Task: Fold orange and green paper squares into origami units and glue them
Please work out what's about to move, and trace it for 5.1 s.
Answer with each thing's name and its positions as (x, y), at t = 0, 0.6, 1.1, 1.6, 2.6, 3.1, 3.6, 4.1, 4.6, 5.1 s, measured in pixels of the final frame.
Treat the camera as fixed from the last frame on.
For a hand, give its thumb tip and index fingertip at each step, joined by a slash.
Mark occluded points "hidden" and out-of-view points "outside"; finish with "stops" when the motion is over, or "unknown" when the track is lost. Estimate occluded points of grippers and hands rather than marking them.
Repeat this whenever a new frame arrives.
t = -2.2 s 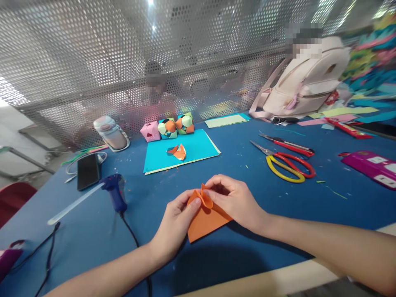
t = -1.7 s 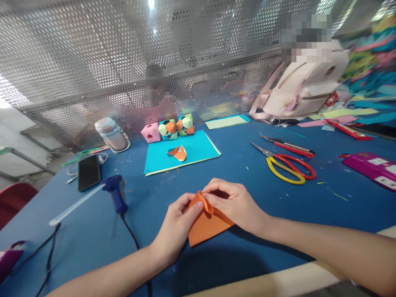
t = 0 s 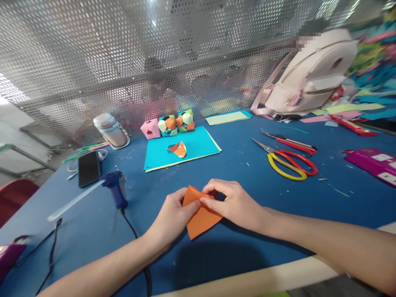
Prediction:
orange paper square being folded: (200, 213) (201, 213) (204, 212) (203, 213) (205, 223) (206, 221) (205, 217) (205, 215) (204, 215) (201, 215)
left hand: (204, 201)/(202, 203) (203, 201)/(203, 203) (201, 200)/(201, 204) (196, 203)/(201, 201) (200, 203)/(201, 204) (200, 204)/(200, 207) (199, 207)/(202, 206) (198, 205)/(199, 202) (198, 203)/(198, 200) (198, 202)/(197, 202)
right hand: (204, 196)/(206, 201) (205, 196)/(206, 201) (207, 197)/(206, 201) (212, 199)/(201, 204) (210, 208)/(206, 210) (213, 207)/(205, 209) (212, 210)/(208, 214) (206, 208)/(203, 209) (207, 212)/(204, 214) (212, 211)/(201, 211)

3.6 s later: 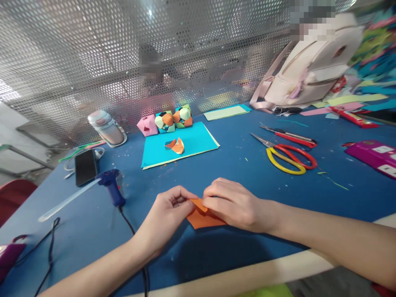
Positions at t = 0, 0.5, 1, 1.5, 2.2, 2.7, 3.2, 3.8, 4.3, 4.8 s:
orange paper square being folded: (202, 214) (202, 212) (201, 212) (198, 212) (199, 209) (202, 209) (202, 218) (199, 201) (201, 206) (203, 209)
left hand: (196, 204)/(199, 203) (195, 202)/(196, 199) (195, 200)/(195, 197) (195, 199)/(194, 199) (194, 195)/(193, 193) (196, 198)/(195, 195) (201, 203)/(205, 204) (199, 195)/(198, 199) (199, 199)/(200, 203) (199, 201)/(202, 205)
right hand: (209, 206)/(205, 210) (203, 205)/(201, 206) (203, 209)/(201, 211) (208, 208)/(198, 208) (206, 201)/(190, 200) (206, 199)/(192, 188) (206, 201)/(190, 191) (209, 189)/(200, 192) (209, 191)/(200, 195) (205, 193)/(198, 199)

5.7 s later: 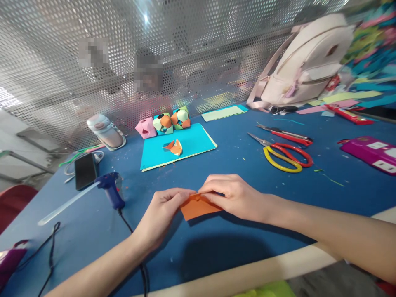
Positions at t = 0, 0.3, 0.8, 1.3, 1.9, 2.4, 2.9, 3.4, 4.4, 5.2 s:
orange paper square being folded: (199, 206) (199, 207) (200, 210) (202, 215) (199, 215) (200, 217) (199, 219) (196, 204) (203, 207) (203, 207)
left hand: (190, 193)/(200, 193) (194, 191)/(203, 191) (195, 194)/(203, 195) (198, 202)/(203, 202) (195, 201)/(201, 205) (195, 204)/(195, 208) (194, 204)/(194, 210) (191, 195)/(191, 194) (197, 202)/(198, 200) (194, 200)/(203, 196)
right hand: (204, 193)/(198, 198) (203, 194)/(195, 196) (202, 197)/(194, 199) (204, 200)/(199, 204) (204, 200)/(191, 196) (205, 202)/(187, 190) (204, 200)/(205, 210) (201, 199)/(192, 176) (200, 191)/(204, 193) (204, 196)/(202, 201)

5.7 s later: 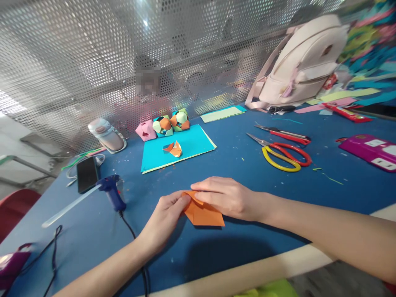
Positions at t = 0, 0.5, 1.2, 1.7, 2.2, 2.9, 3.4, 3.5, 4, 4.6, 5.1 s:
orange paper square being folded: (202, 210) (202, 207) (202, 206) (201, 208) (202, 211) (208, 215) (206, 206) (206, 209) (195, 190) (194, 197) (198, 205)
left hand: (192, 195)/(202, 200) (191, 193)/(201, 191) (193, 194)/(201, 196) (192, 194)/(200, 194) (191, 195)/(199, 196) (195, 200)/(200, 204) (192, 197)/(194, 204) (195, 200)/(195, 206) (186, 187)/(184, 193) (201, 198)/(199, 191) (199, 196)/(203, 198)
right hand: (205, 202)/(196, 201) (201, 199)/(195, 199) (199, 205)/(196, 203) (199, 207)/(195, 205) (197, 197)/(202, 197) (201, 200)/(206, 207) (201, 193)/(205, 199) (202, 198)/(209, 205) (199, 184)/(195, 172) (203, 190)/(194, 175) (202, 191)/(200, 195)

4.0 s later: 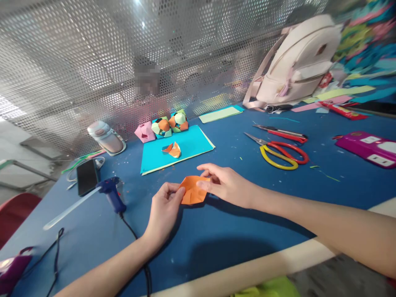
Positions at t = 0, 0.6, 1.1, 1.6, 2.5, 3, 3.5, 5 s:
orange paper square being folded: (194, 191) (193, 198) (197, 205) (196, 205) stops
left hand: (185, 188)/(183, 193) (200, 198)/(198, 192) (198, 196)/(202, 198) (186, 195)/(199, 196) (186, 191)/(195, 190) (188, 197)/(195, 189) (184, 194)/(193, 185) (187, 192)/(195, 185)
right hand: (198, 184)/(194, 173) (201, 190)/(193, 176) (201, 191)/(199, 195) (204, 193)/(199, 200) (203, 195)/(197, 193) (201, 194)/(191, 192) (202, 192)/(190, 192) (202, 192)/(188, 190)

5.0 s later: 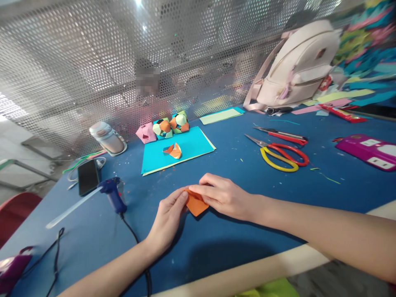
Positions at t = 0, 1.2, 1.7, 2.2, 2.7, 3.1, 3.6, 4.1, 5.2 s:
orange paper square being folded: (196, 203) (197, 203) (202, 206) (201, 203) (194, 195) (195, 196) (195, 197) (195, 198) (197, 205)
left hand: (188, 193)/(195, 186) (186, 192)/(193, 189) (192, 198)/(198, 195) (193, 196)/(197, 190) (186, 188)/(195, 184) (189, 190)/(196, 185) (188, 191)/(196, 186) (189, 190)/(198, 187) (190, 195)/(196, 198)
right hand: (203, 193)/(188, 191) (198, 190)/(203, 198) (199, 195)/(201, 200) (199, 193)/(199, 197) (200, 183)/(196, 191) (199, 185)/(196, 191) (199, 187)/(202, 194) (196, 187)/(199, 191) (196, 192)/(195, 192)

